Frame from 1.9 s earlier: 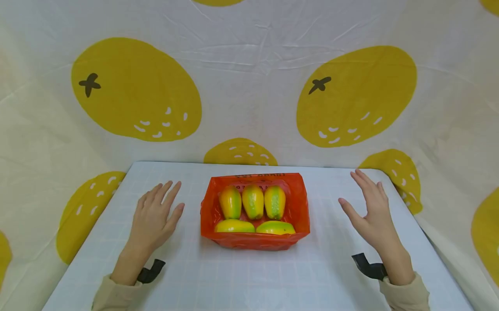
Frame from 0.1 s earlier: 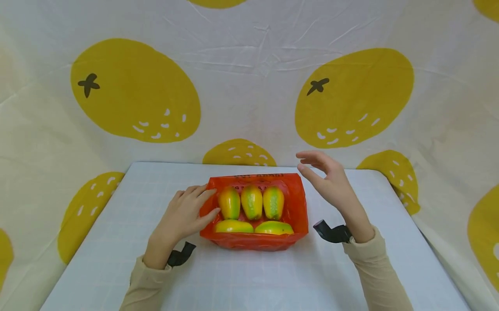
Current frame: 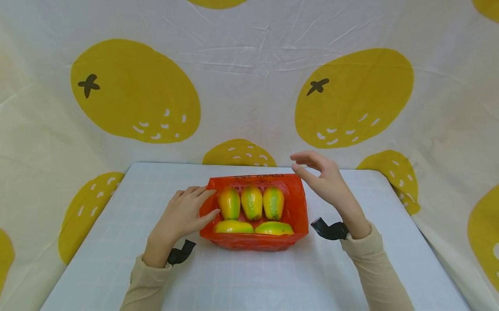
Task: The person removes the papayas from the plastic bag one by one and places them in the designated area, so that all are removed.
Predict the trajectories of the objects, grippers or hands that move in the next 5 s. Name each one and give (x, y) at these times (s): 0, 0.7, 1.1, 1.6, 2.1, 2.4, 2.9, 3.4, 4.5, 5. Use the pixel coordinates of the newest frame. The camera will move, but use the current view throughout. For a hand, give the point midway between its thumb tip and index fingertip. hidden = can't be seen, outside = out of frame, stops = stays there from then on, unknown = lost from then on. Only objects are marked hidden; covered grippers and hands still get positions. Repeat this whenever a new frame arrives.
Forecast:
yellow-green papaya: (273, 203) (273, 203) (273, 203) (273, 203) (271, 203) (271, 202) (271, 202) (271, 200) (274, 194) (277, 192)
right hand: (292, 163) (265, 188) (263, 193) (266, 199) (268, 204) (268, 204) (268, 202) (268, 199) (273, 195) (277, 195)

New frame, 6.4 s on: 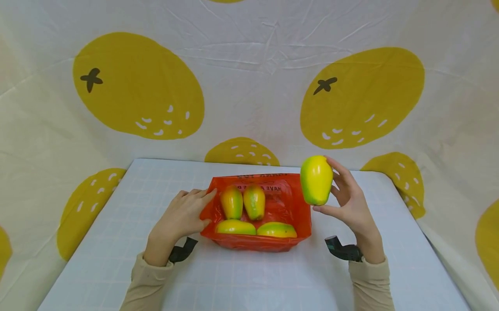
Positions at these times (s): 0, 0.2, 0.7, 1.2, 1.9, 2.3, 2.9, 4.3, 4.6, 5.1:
yellow-green papaya: (317, 181) (322, 178) (333, 175) (334, 177) (328, 186) (327, 190) stops
right hand: (321, 185) (327, 182) (339, 180) (338, 180) (332, 188) (332, 192) (331, 195) (329, 190) stops

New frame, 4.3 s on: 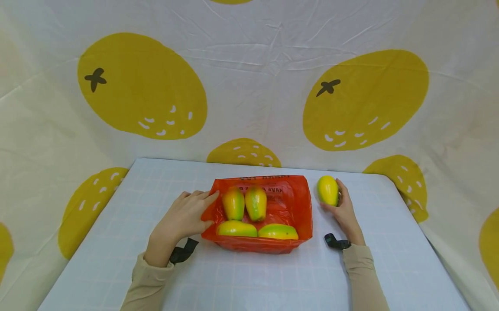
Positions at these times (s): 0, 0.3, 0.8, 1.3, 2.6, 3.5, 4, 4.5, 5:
right hand: (331, 192) (331, 191) (330, 191) (335, 188) (329, 178) (305, 189) (282, 197) (268, 202) (268, 225)

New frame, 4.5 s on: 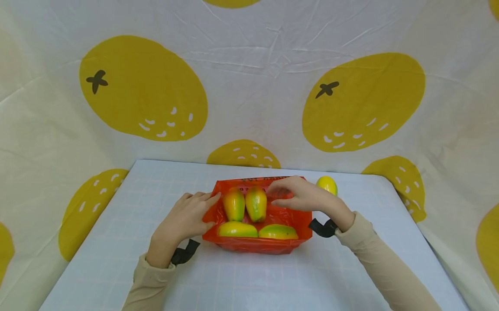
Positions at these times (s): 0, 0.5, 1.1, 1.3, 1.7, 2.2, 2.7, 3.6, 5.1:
yellow-green papaya: (278, 232) (278, 232) (276, 236) (276, 235) (276, 234) (275, 226) (277, 217) (285, 205) (352, 179)
right hand: (268, 203) (268, 225) (270, 240) (269, 240) (269, 238) (271, 227) (273, 216) (285, 205) (362, 174)

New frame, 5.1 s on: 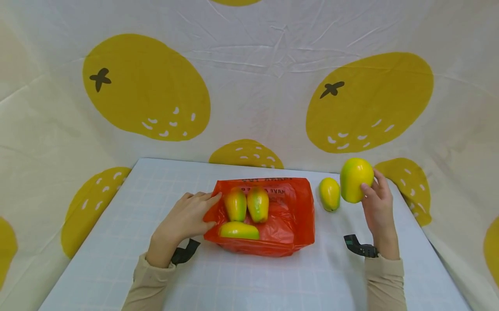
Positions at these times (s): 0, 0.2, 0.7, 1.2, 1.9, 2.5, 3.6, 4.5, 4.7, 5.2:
yellow-green papaya: (356, 181) (362, 179) (361, 184) (358, 188) (354, 192) (351, 193) stops
right hand: (367, 176) (372, 175) (371, 178) (369, 186) (363, 188) (360, 190) stops

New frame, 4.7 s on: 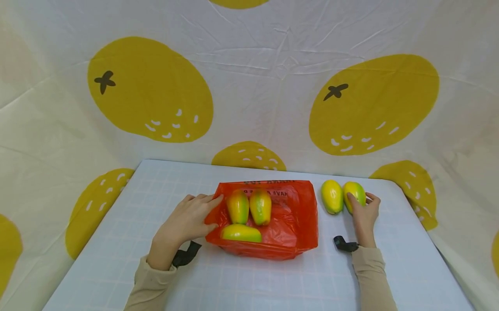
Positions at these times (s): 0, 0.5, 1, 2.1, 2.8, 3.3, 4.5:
right hand: (363, 194) (363, 194) (362, 193) (373, 182) (365, 174) (342, 175) (269, 199)

